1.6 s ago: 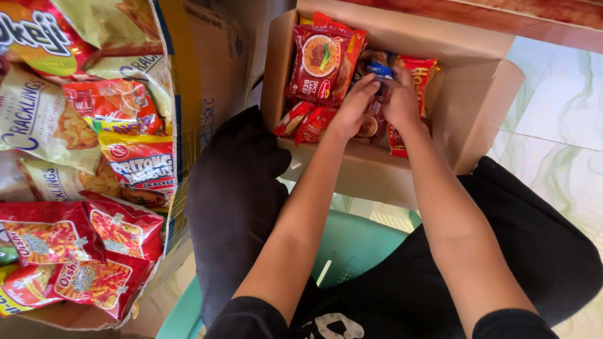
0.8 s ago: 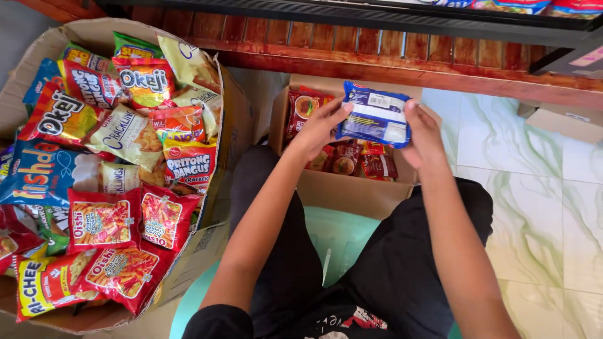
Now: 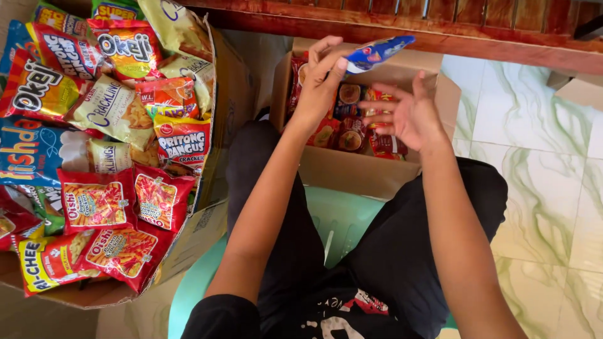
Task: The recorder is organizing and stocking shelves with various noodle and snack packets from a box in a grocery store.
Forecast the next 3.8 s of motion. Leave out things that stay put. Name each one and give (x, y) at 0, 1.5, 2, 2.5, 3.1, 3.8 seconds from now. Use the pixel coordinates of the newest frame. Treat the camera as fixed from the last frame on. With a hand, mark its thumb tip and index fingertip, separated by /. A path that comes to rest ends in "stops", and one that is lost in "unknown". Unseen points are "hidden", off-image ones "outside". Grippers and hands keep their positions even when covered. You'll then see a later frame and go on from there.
blue Lucky Me beef noodle packet: (377, 54) (356, 65) (371, 72) (338, 58) outside outside
left hand: (341, 59)/(351, 50) (317, 57)/(334, 36) (338, 78)/(329, 52) (331, 65)/(331, 55) outside outside
right hand: (429, 69)/(386, 81) (406, 69)/(389, 71) (414, 63)/(407, 65) (360, 80)/(374, 55) outside outside

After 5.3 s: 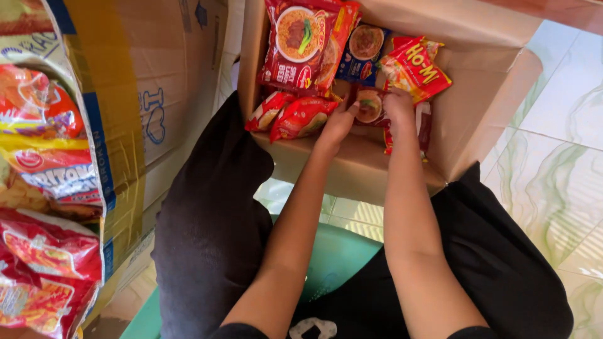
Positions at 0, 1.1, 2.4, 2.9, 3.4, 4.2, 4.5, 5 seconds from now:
blue Lucky Me beef noodle packet: (362, 54) (381, 101) (463, 318) (423, 276) outside hidden hidden hidden
dark red noodle packet with bowl picture: (369, 105) (354, 192) stops
left hand: (356, 103)/(347, 95) (341, 85)/(352, 83) (345, 82)/(346, 80) (330, 88)/(318, 62) outside unknown
right hand: (386, 96)/(381, 87) (389, 91)/(388, 81) (555, 112)/(487, 76) (459, 128)/(433, 108) (505, 86)/(537, 41) unknown

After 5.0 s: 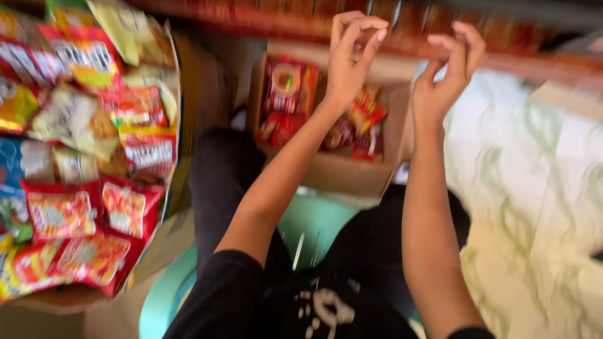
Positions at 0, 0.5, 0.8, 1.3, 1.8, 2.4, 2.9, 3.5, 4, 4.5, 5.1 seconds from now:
dark red Lucky Me spicy beef noodle packet: (368, 143) (371, 167) (370, 163) (355, 145) (364, 115) (362, 106) (373, 103) (361, 104) (365, 104) (346, 95) (340, 97)
left hand: (379, 41)/(379, 29) (341, 179)/(336, 181) (342, 176)/(338, 178) (335, 162)/(333, 159) (334, 96)/(349, 104) (323, 90)/(337, 102) (333, 97)/(346, 105) (329, 93)/(331, 89) (328, 98)/(333, 93) (330, 107)/(326, 93) (322, 116)/(318, 101)
right hand: (439, 70)/(432, 45) (370, 175)/(379, 167) (357, 172)/(379, 156) (373, 146)/(368, 149) (390, 112)/(385, 109) (398, 99)/(395, 101) (412, 96)/(403, 99) (395, 100)/(385, 96) (407, 99)/(400, 99) (366, 110)/(386, 86) (358, 116)/(358, 99)

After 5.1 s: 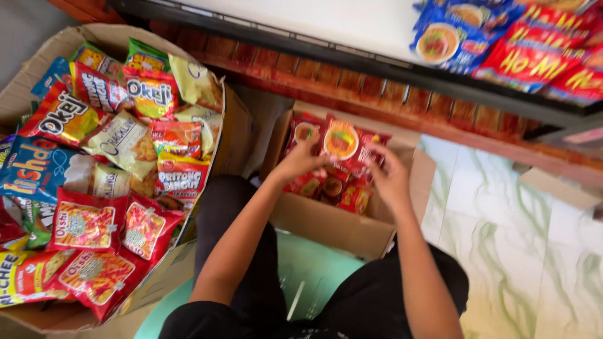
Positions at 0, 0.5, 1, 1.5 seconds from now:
dark red Lucky Me spicy beef noodle packet: (352, 146) (356, 141) (350, 80) outside
left hand: (334, 161)/(331, 147) (329, 137)/(335, 132) (328, 96)/(324, 73) outside
right hand: (368, 164)/(369, 149) (374, 169)/(380, 146) (370, 111)/(378, 84) (346, 47)/(343, 18)

